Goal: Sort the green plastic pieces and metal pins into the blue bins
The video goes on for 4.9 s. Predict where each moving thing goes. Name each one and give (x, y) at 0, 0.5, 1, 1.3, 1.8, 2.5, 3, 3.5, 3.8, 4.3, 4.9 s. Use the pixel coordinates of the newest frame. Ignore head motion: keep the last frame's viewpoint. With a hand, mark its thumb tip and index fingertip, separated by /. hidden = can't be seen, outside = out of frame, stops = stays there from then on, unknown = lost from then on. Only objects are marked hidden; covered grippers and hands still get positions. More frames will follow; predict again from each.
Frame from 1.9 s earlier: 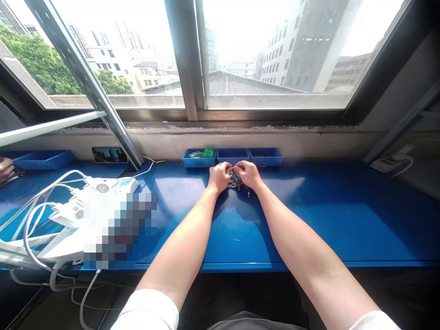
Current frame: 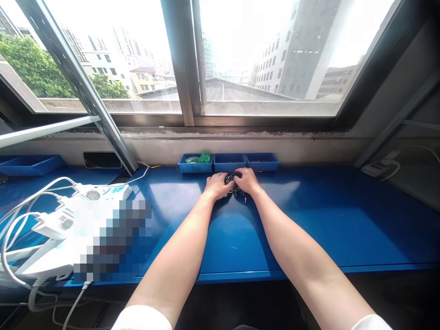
small metal pin: hidden hidden hidden hidden hidden hidden (233, 175) (230, 173) (231, 173) (231, 172) (242, 161)
left hand: (233, 181)/(230, 175) (234, 185)/(232, 177) (234, 185)/(232, 177) (239, 191)/(235, 177) (241, 195)/(235, 176) (239, 190)/(231, 173) (231, 178)/(233, 177) (232, 177)/(232, 173) (232, 177)/(233, 176) (229, 175)/(232, 175) (223, 175)/(221, 169)
right hand: (237, 176)/(234, 172) (234, 178)/(232, 176) (235, 177)/(233, 177) (235, 177)/(233, 177) (234, 176)/(233, 178) (239, 171)/(233, 170) (239, 169)/(234, 168) (231, 172)/(233, 175) (231, 170)/(234, 176) (232, 172)/(231, 172) (243, 170)/(243, 162)

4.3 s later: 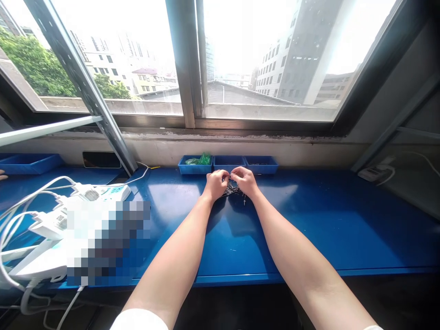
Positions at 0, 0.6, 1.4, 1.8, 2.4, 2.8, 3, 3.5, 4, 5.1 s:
small metal pin: (230, 174) (242, 164) hidden hidden hidden hidden hidden hidden hidden hidden
left hand: (228, 177)/(231, 177) (223, 177)/(220, 171) (232, 185)/(228, 179) (232, 184)/(230, 181) (231, 180)/(232, 176) (230, 177)/(232, 177) (231, 177)/(233, 175) (229, 175)/(229, 174) (226, 178)/(226, 166) (222, 179)/(222, 173)
right hand: (232, 174)/(231, 175) (243, 172)/(242, 164) (235, 179)/(233, 176) (232, 180)/(230, 181) (232, 174)/(231, 171) (232, 172)/(233, 171) (233, 172)/(233, 172) (231, 172)/(230, 171) (229, 178)/(226, 176) (240, 175)/(241, 163)

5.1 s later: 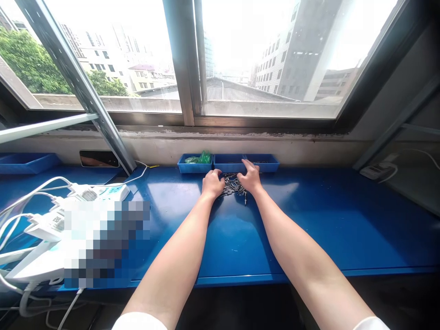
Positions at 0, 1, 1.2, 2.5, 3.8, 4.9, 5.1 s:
left hand: (223, 177)/(222, 172) (228, 178)/(229, 175) (229, 177)/(230, 174) (230, 174)/(232, 174) (223, 178)/(224, 176) (225, 177)/(227, 175) (229, 177)/(232, 174)
right hand: (241, 173)/(241, 161) (237, 175)/(234, 176) (238, 174)/(231, 168) (235, 170)/(232, 173) (240, 178)/(238, 175) (231, 178)/(229, 179) (231, 175)/(227, 176)

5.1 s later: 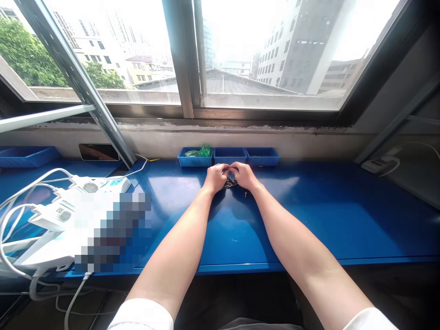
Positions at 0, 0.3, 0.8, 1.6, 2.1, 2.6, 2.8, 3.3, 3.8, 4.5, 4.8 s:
small metal pin: (229, 168) (231, 168) (231, 167) (244, 162) hidden hidden hidden hidden hidden hidden hidden
left hand: (229, 170)/(232, 167) (230, 170)/(233, 168) (229, 167)/(230, 164) (235, 180)/(228, 167) (243, 190)/(230, 169) (244, 188)/(233, 169) (242, 185)/(233, 169) (244, 183)/(228, 169) (242, 183)/(226, 167) (236, 175)/(221, 167) (225, 167)/(223, 163)
right hand: (231, 168)/(227, 170) (233, 168)/(230, 172) (233, 167)/(231, 165) (245, 164)/(242, 160) (241, 174)/(240, 172) (236, 173)/(238, 173) (237, 172)/(238, 173) (250, 163)/(248, 166) (252, 164)/(250, 167) (249, 167)/(249, 170) (242, 161)/(241, 165)

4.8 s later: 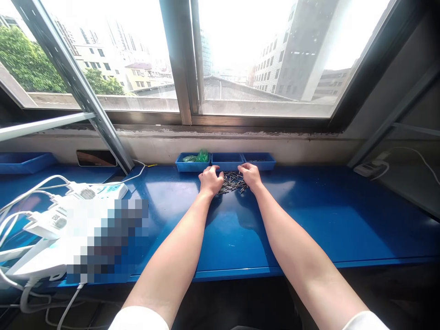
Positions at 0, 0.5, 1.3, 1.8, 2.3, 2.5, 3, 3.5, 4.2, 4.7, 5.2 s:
small metal pin: (239, 168) (230, 171) (228, 170) (246, 162) hidden hidden hidden hidden hidden hidden hidden
small metal pin: hidden hidden hidden hidden hidden hidden hidden (231, 171) (228, 173) (238, 158) hidden
left hand: (222, 172)/(220, 168) (228, 171)/(229, 173) (224, 170)/(226, 173) (222, 169)/(220, 168) (229, 177)/(222, 172) (232, 182)/(225, 177) (231, 182)/(226, 177) (229, 174)/(231, 173) (226, 173)/(230, 173) (219, 175)/(218, 168) (223, 176)/(222, 174)
right hand: (238, 166)/(238, 170) (231, 167)/(232, 172) (238, 168)/(233, 169) (248, 166)/(247, 160) (237, 175)/(238, 171) (234, 177)/(234, 177) (234, 176)/(232, 178) (233, 168)/(231, 178) (231, 171)/(229, 173) (235, 170)/(237, 158) (237, 171)/(234, 168)

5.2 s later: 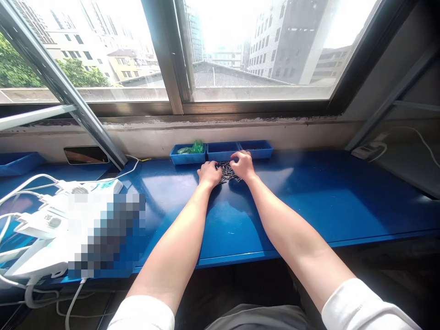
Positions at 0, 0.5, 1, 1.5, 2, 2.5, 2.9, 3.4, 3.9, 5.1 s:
small metal pin: hidden hidden (227, 161) (226, 161) (224, 160) (236, 148) (242, 146) hidden hidden hidden
right hand: (233, 161)/(230, 157) (228, 168)/(226, 167) (229, 163)/(226, 161) (226, 157)/(226, 154) (225, 157)/(226, 161) (236, 157)/(236, 150) (238, 161)/(243, 148) (237, 159)/(243, 146) (236, 160)/(241, 148) (229, 164)/(227, 166)

